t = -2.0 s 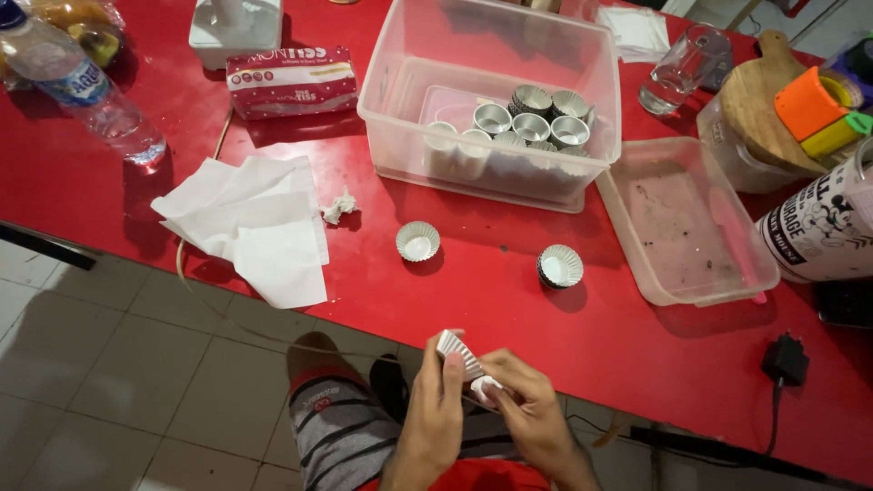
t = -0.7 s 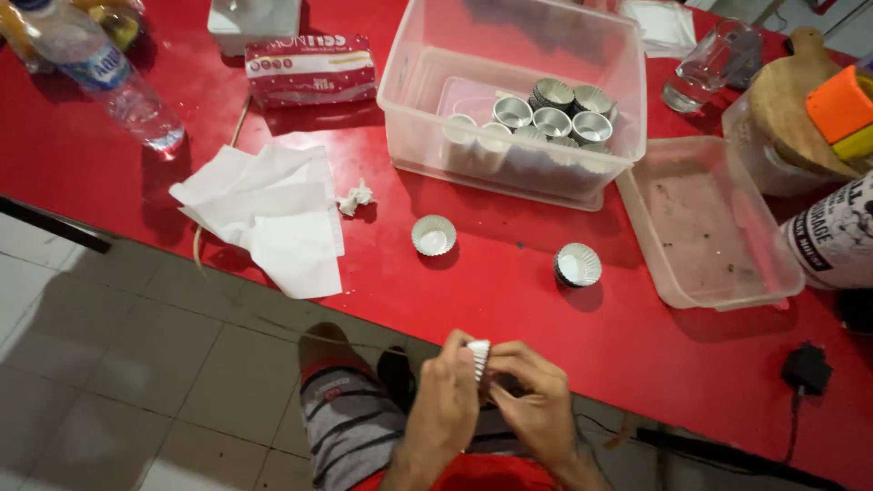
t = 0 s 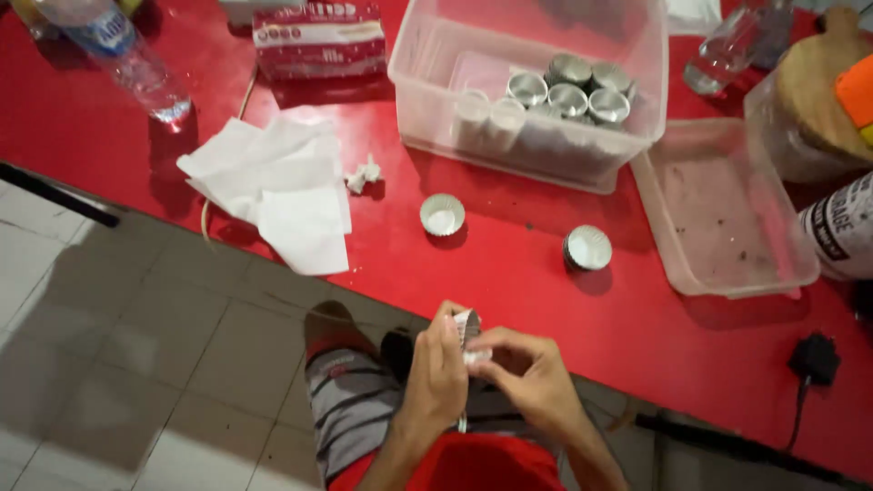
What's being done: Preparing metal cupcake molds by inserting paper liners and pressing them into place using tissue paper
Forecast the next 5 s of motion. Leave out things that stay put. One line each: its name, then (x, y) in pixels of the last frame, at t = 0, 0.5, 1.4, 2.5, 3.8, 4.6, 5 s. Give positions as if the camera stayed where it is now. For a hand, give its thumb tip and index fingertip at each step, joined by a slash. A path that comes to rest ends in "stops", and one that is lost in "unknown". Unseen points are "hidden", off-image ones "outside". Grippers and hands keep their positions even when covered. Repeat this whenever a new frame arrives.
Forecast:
fluted metal cupcake mold: (467, 330) (466, 339) (471, 340) (469, 343) (446, 243) (436, 221) (436, 221)
crumpled white tissue wad: (477, 356) (479, 359) (481, 364) (480, 368) (543, 296) (551, 300) (552, 309)
left hand: (448, 319)/(471, 332) (454, 331)/(471, 346) (451, 333)/(477, 342) (447, 326)/(477, 343) (458, 264)/(423, 230) (453, 243)/(414, 192) (579, 280)/(570, 225)
right hand: (469, 366)/(465, 353) (472, 354)/(472, 349) (471, 371)/(469, 367) (484, 381)/(485, 381) (541, 320)/(535, 303) (544, 323)/(553, 295) (542, 329)/(555, 311)

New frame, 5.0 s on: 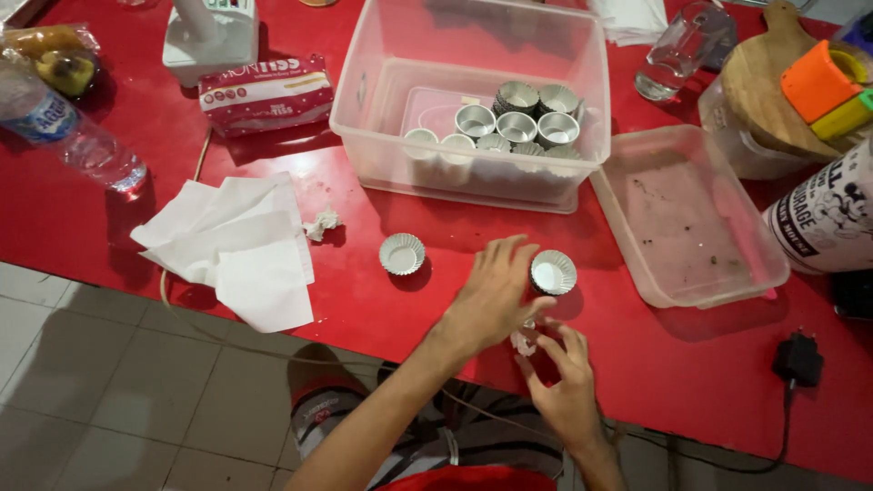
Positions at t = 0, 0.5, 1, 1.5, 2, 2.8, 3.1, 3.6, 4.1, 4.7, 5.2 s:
fluted metal cupcake mold: (552, 271) (560, 274) (557, 275) (551, 269) (501, 278) (468, 357) (472, 373) (458, 379) (463, 383) (457, 378) (453, 380)
crumpled white tissue wad: (524, 338) (524, 339) (524, 339) (524, 339) (542, 332) (486, 379) (493, 362) (492, 373) (491, 384) (467, 400) hidden
left hand: (551, 303)/(535, 248) (566, 301)/(553, 253) (562, 297)/(554, 250) (556, 290)/(548, 244) (511, 309)/(495, 247) (459, 373)/(478, 335) (473, 381)/(481, 355) (443, 376)/(468, 388) (463, 382)/(474, 380) (454, 376)/(468, 376) (449, 375)/(462, 378)
right hand: (520, 356)/(530, 337) (539, 368)/(551, 337) (525, 361)/(538, 336) (529, 353)/(544, 335) (553, 348)/(551, 332) (478, 386)/(476, 382) (486, 369)/(488, 358) (456, 405)/(448, 395) (476, 382)/(477, 374) (457, 392)/(460, 389) (463, 405)/(448, 401)

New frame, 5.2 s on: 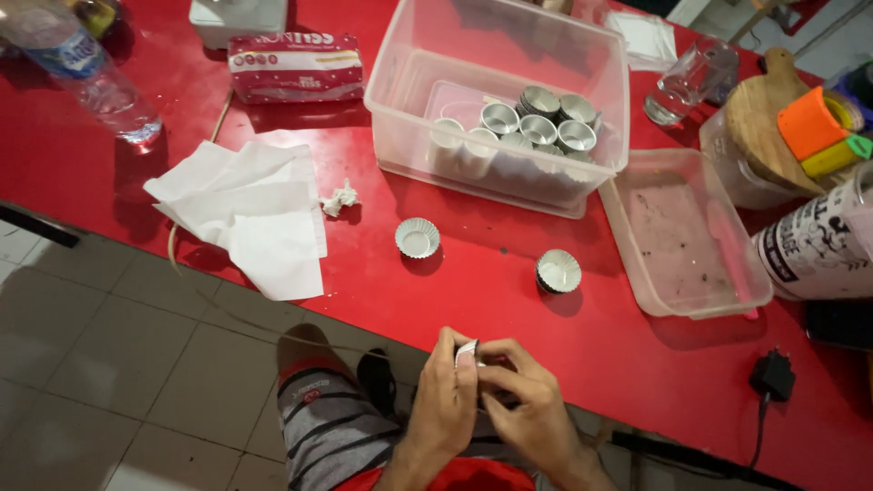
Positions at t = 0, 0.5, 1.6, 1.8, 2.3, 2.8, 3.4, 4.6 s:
left hand: (465, 351)/(474, 357) (460, 353)/(472, 361) (458, 353)/(470, 369) (462, 356)/(469, 364) (473, 358)/(489, 355) (467, 365)/(480, 380) (466, 360)/(484, 360) (459, 346)/(477, 345)
right hand: (477, 381)/(464, 375) (475, 389)/(471, 392) (481, 384)/(473, 377) (472, 388)/(469, 376) (477, 368)/(474, 369) (465, 381)/(467, 385) (470, 382)/(466, 369) (461, 373)/(461, 371)

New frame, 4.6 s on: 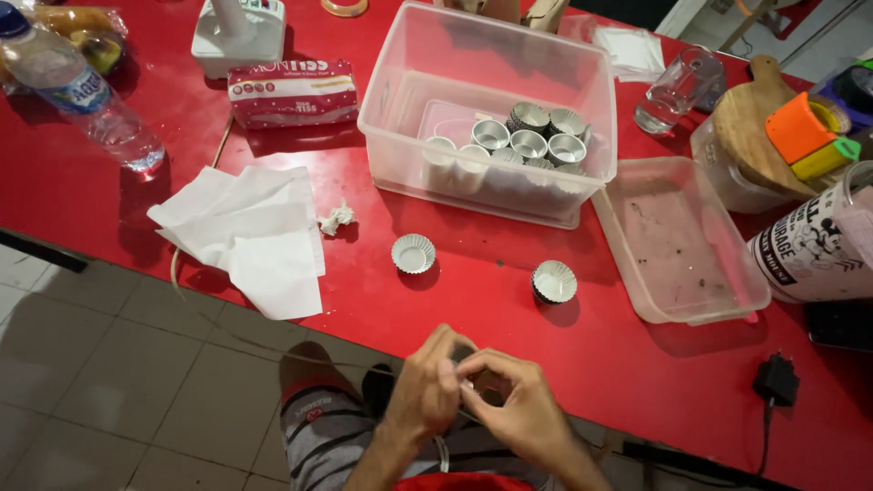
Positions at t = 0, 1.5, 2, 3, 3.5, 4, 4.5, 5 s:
crumpled white tissue wad: (467, 386) (473, 390) (469, 397) (464, 394) (471, 394) (464, 398) (465, 402) (466, 407)
left hand: (451, 358)/(471, 356) (455, 362)/(474, 356) (456, 364)/(471, 358) (451, 361)/(468, 356) (451, 360)/(468, 354) (451, 359)/(468, 353) (461, 374)/(477, 372) (464, 374)/(481, 366)
right hand: (454, 385)/(454, 383) (476, 393)/(474, 386) (467, 396)/(466, 393) (465, 396)/(462, 392) (466, 395)/(460, 385) (463, 406)/(462, 397) (468, 392)/(461, 393) (464, 383)/(464, 386)

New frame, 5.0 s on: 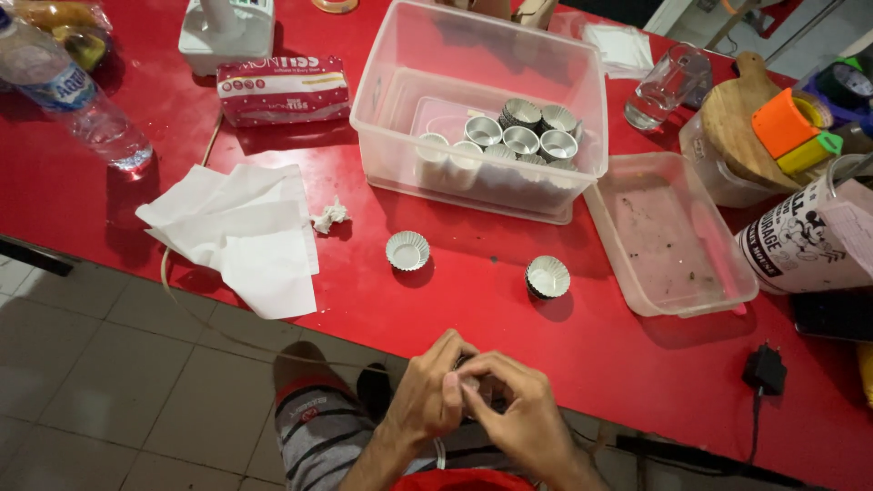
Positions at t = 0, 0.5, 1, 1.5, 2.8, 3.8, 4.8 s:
fluted metal cupcake mold: (465, 368) (457, 374) (461, 371) (468, 377) (459, 372) (478, 361) (483, 365)
crumpled white tissue wad: (462, 404) (462, 408) (465, 397) (472, 413) hidden (509, 351) (507, 350)
left hand: (459, 371)/(476, 363) (449, 369)/(465, 364) (446, 363)/(467, 351) (457, 377)/(476, 364) (462, 376)/(472, 368) (493, 388)/(479, 336) (468, 370)/(486, 350)
right hand: (459, 380)/(460, 383) (469, 396)/(456, 395) (468, 403)/(470, 400) (466, 416)/(469, 412) (461, 389)/(457, 385) (506, 351)/(508, 342) (503, 352)/(499, 337)

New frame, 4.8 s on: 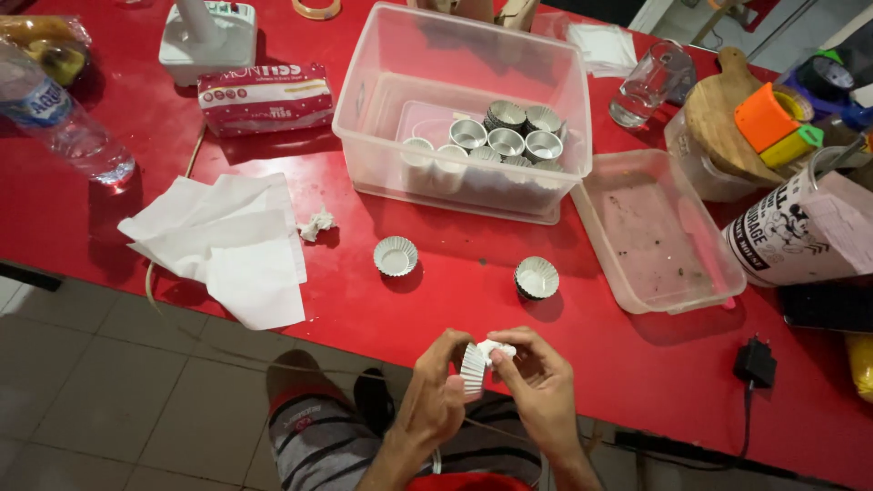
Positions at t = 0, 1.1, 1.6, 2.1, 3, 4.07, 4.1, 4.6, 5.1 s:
fluted metal cupcake mold: (472, 368) (476, 383) (458, 372) (474, 366) (481, 367) (457, 360) (456, 359) (472, 379) (477, 380)
crumpled white tissue wad: (496, 352) (493, 364) (488, 376) (484, 381) (481, 354) (485, 367) stops
left hand: (457, 374)/(476, 352) (457, 390)/(480, 363) (428, 375)/(463, 355) (465, 376)/(472, 356) (476, 379)/(472, 352) (437, 366)/(457, 340) (437, 363)/(454, 338) (471, 375)/(470, 357) (473, 378)/(475, 359)
right hand: (493, 354)/(489, 339) (490, 359)/(481, 351) (488, 372)/(486, 369) (477, 391)/(479, 385) (474, 349)/(470, 343) (484, 364)/(486, 369) (482, 368)/(485, 374) (470, 355)/(469, 349) (482, 381)/(471, 358)

